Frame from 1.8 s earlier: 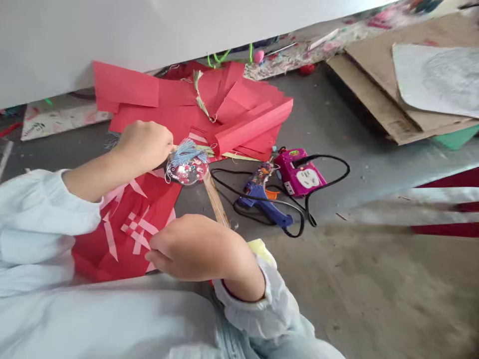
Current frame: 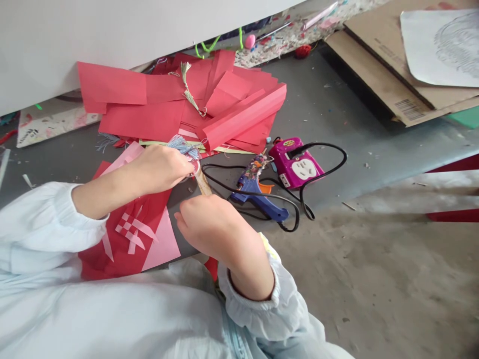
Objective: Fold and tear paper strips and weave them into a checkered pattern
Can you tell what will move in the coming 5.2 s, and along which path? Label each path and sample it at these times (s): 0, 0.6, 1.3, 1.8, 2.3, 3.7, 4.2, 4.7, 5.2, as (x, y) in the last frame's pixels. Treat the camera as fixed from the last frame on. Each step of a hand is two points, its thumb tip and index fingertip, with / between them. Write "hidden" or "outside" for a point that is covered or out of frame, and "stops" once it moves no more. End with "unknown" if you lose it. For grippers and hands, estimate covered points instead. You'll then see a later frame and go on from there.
small googly eye: hidden hidden hidden hidden hidden (179, 176) (181, 179) (189, 175) (168, 193)
clear container of craft trinkets with blue tassel: (187, 159) (188, 159) (186, 157) (185, 156) hidden (185, 163) (196, 155) stops
right hand: (183, 213)/(186, 229) (183, 213)/(185, 227) (184, 212)/(186, 223) (184, 210)/(186, 220) (184, 209)/(185, 218) (184, 208)/(188, 222) (185, 207)/(189, 220) (188, 205)/(190, 217) (177, 192)/(176, 189)

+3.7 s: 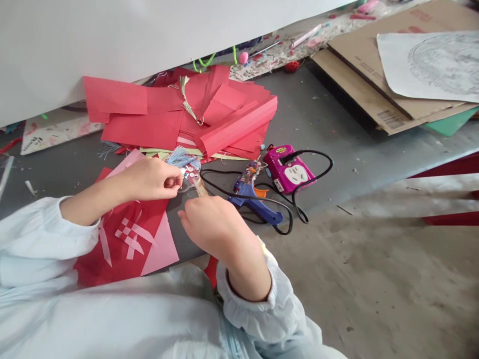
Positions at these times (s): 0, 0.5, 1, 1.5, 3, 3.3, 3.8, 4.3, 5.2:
small googly eye: (180, 181) (182, 183) (190, 179) (170, 196) (66, 293) (72, 292) (73, 294) (78, 294) (80, 292)
clear container of craft trinkets with blue tassel: (186, 169) (197, 161) stops
left hand: (173, 188)/(174, 191) (175, 188)/(176, 190) (183, 185)/(185, 187) (174, 198)/(168, 203) (58, 307)/(73, 288) (71, 299)/(79, 286) (69, 305)/(77, 294) (73, 304)/(81, 295) (74, 309)/(84, 294)
right hand: (185, 211)/(189, 225) (187, 209)/(190, 222) (189, 208)/(191, 220) (179, 195)/(178, 192) (71, 288)/(77, 291) (73, 292)/(78, 293) (85, 286)/(82, 296) (82, 289)/(86, 293) (89, 284)/(89, 290)

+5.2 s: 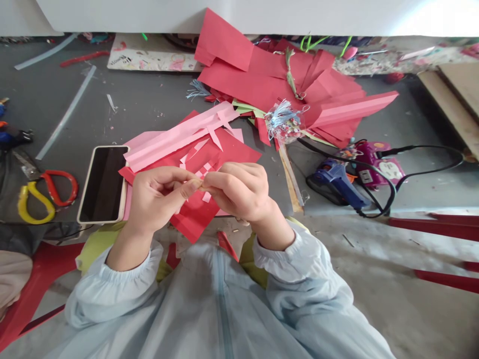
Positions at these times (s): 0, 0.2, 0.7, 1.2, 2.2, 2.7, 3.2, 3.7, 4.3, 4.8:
small googly eye: (202, 182) (203, 180) (204, 177) (206, 180) (204, 181) (205, 178) (204, 178) (205, 176) (201, 174) (192, 167)
left hand: (210, 189)/(201, 186) (211, 188)/(202, 185) (207, 181)/(202, 184) (214, 187)/(203, 187) (207, 182)/(201, 184) (209, 180)/(200, 182) (209, 179)/(201, 178) (211, 177)/(201, 180) (208, 172)/(198, 177) (200, 168)/(181, 185)
right hand: (210, 179)/(205, 186) (207, 179)/(206, 185) (210, 179)/(207, 183) (206, 182)/(207, 186) (207, 181)/(209, 185) (207, 182)/(207, 182) (206, 179)/(211, 183) (211, 177)/(207, 181) (205, 182)/(207, 186) (217, 202)/(220, 204)

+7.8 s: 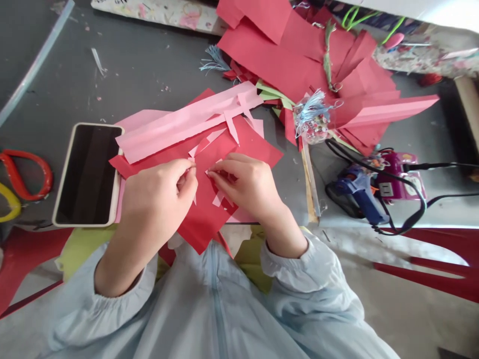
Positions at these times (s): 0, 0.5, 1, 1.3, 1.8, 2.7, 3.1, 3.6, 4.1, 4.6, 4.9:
red and pink woven paper fish: (222, 179) (222, 179) (222, 179) (222, 179) (222, 179) (222, 179) (221, 177) (223, 170) (230, 164) (236, 170) (235, 172)
small googly eye: (207, 173) (207, 173) (207, 173) (207, 172) (207, 172) (208, 172) (210, 172) (211, 170) (215, 165) (222, 171) (221, 172)
left hand: (191, 174)/(192, 181) (188, 165)/(190, 181) (189, 164)/(191, 180) (191, 163)/(193, 174) (191, 162)/(196, 170) (193, 162)/(196, 170) (205, 177)/(202, 175) (214, 182)/(212, 172) (229, 170)/(216, 164) (238, 177)/(222, 171) (238, 178)/(222, 173)
right hand: (212, 172)/(211, 177) (213, 172)/(212, 179) (214, 172)/(211, 176) (214, 173)/(212, 181) (218, 174)/(218, 187) (219, 175)/(212, 178) (219, 173)/(217, 169) (255, 147)/(251, 148) (290, 116)/(259, 136) (243, 156)/(250, 167) (246, 157)/(255, 171)

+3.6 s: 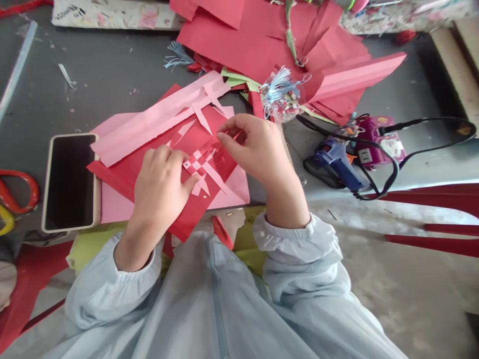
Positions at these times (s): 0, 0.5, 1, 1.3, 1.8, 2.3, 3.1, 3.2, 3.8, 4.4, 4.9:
red and pink woven paper fish: (198, 163) (197, 156) (199, 161) (200, 162) (197, 162) (194, 158) (189, 149) (191, 149) (197, 148) (194, 151) (193, 152)
small googly eye: (186, 165) (184, 159) (187, 163) (188, 164) (184, 163) (180, 161) (173, 152) (175, 153) (181, 152) (180, 156) (183, 143)
left hand: (192, 175)/(189, 166) (196, 161)/(185, 158) (202, 166)/(189, 163) (204, 167)/(190, 165) (199, 166)/(188, 162) (199, 165)/(184, 159) (194, 158)/(176, 150) (197, 159)/(177, 151) (177, 144)/(177, 157) (182, 155)/(178, 160) (179, 155)/(177, 158)
right hand: (223, 137)/(220, 138) (241, 102)/(223, 125) (201, 146)/(214, 155) (207, 147)/(219, 159) (239, 118)/(243, 125) (242, 115)/(244, 120) unknown

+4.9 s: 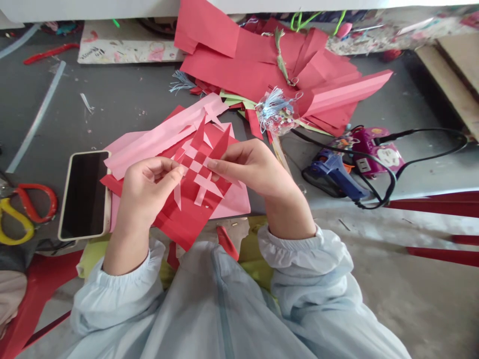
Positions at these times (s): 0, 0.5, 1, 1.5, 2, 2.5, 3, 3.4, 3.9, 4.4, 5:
red and pink woven paper fish: (196, 166) (201, 148) (194, 156) (187, 157) (197, 154) (194, 157) (196, 161) (184, 153) (184, 156) (185, 158) (187, 162)
small googly eye: (187, 158) (189, 148) (182, 159) hidden hidden hidden hidden hidden hidden hidden (173, 167)
left hand: (183, 168)/(181, 172) (180, 163)/(183, 156) (182, 162)/(179, 161) (173, 160)/(173, 163) (178, 158)/(178, 149) (172, 163)/(175, 149) (178, 172)/(186, 164) (172, 153)/(169, 150) (172, 151)/(167, 152) (173, 152)/(167, 156) (165, 149)/(170, 163)
right hand: (199, 167)/(216, 181) (211, 148)/(217, 164) (205, 156)/(212, 173) (208, 136)/(211, 168) (226, 147)/(215, 147) (224, 147)/(213, 154) (221, 145)/(219, 107) (210, 147)/(209, 140) (194, 164)/(203, 167) (201, 153)/(209, 170) (192, 156)/(211, 169)

